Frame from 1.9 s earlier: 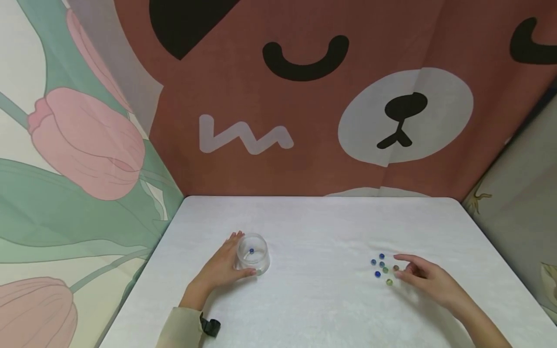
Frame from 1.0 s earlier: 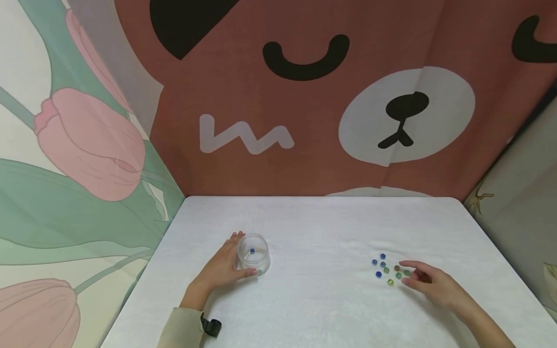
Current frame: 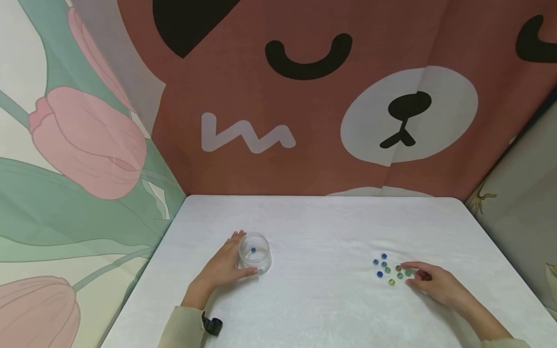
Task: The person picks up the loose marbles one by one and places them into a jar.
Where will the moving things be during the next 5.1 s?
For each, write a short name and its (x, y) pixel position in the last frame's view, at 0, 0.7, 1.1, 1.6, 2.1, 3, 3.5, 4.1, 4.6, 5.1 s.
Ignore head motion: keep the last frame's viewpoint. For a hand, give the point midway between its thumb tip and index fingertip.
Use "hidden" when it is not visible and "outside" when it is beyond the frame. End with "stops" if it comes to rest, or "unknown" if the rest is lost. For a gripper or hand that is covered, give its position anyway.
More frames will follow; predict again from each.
green glass marble: (408, 273) (408, 273) (408, 274) (404, 272) (397, 266) (375, 258) (364, 256) (349, 253) (337, 252) (321, 250)
right hand: (407, 273) (408, 273) (408, 274) (405, 270) (397, 267) (375, 259) (364, 256) (350, 254) (337, 253) (321, 252)

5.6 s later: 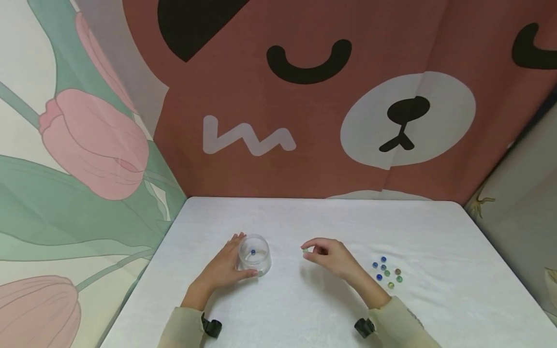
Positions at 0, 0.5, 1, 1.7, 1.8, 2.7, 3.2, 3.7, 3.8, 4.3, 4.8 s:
green glass marble: (305, 251) (288, 250) (272, 251) (260, 249) (259, 249) (252, 253) stops
right hand: (304, 253) (288, 253) (272, 252) (261, 250) (260, 250) (257, 246) (257, 247) (275, 244) (280, 244) (300, 244) (313, 246)

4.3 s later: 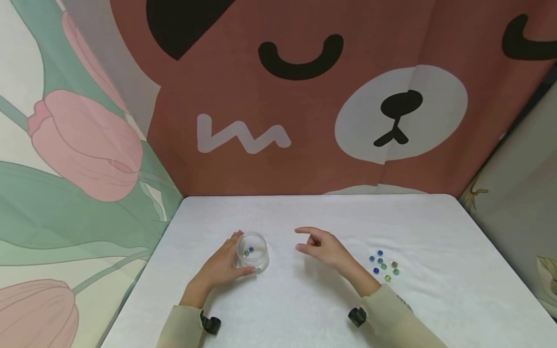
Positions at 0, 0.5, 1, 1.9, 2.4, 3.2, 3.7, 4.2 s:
right hand: (297, 241) (309, 242) (322, 244) (349, 251) (363, 256) (382, 265) (388, 274) (391, 279)

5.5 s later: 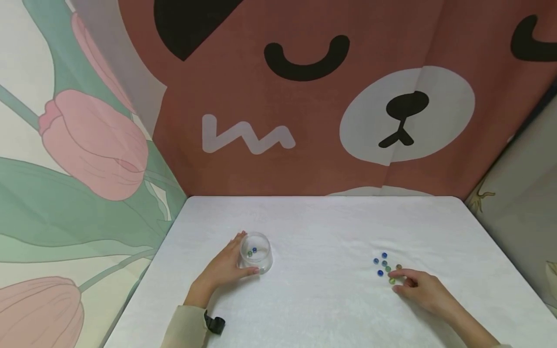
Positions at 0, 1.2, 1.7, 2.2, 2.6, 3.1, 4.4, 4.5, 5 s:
yellow-green glass marble: (393, 281) (393, 283) (389, 278) (382, 274) (377, 272) (368, 268) (340, 258) (337, 257) (328, 255)
right hand: (394, 282) (395, 285) (391, 281) (384, 275) (378, 272) (369, 269) (342, 259) (339, 259) (329, 256)

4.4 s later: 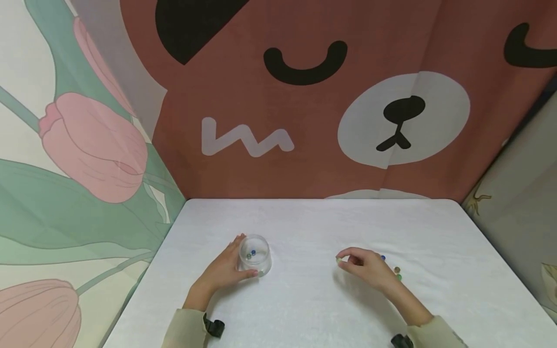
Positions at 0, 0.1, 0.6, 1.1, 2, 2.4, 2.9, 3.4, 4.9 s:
yellow-green glass marble: (339, 260) (336, 259) (326, 257) (311, 254) (286, 249) (278, 246) (267, 247) (262, 247) (253, 257)
right hand: (340, 261) (338, 261) (328, 258) (312, 256) (287, 250) (278, 248) (266, 248) (262, 248) (265, 244)

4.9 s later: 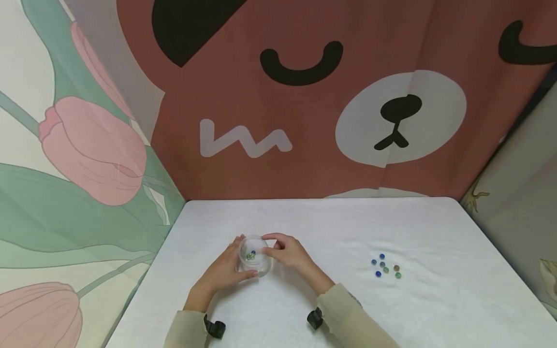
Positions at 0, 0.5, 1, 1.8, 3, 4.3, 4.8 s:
right hand: (264, 244) (277, 242) (294, 241) (314, 242) (353, 249) (398, 259) (401, 268)

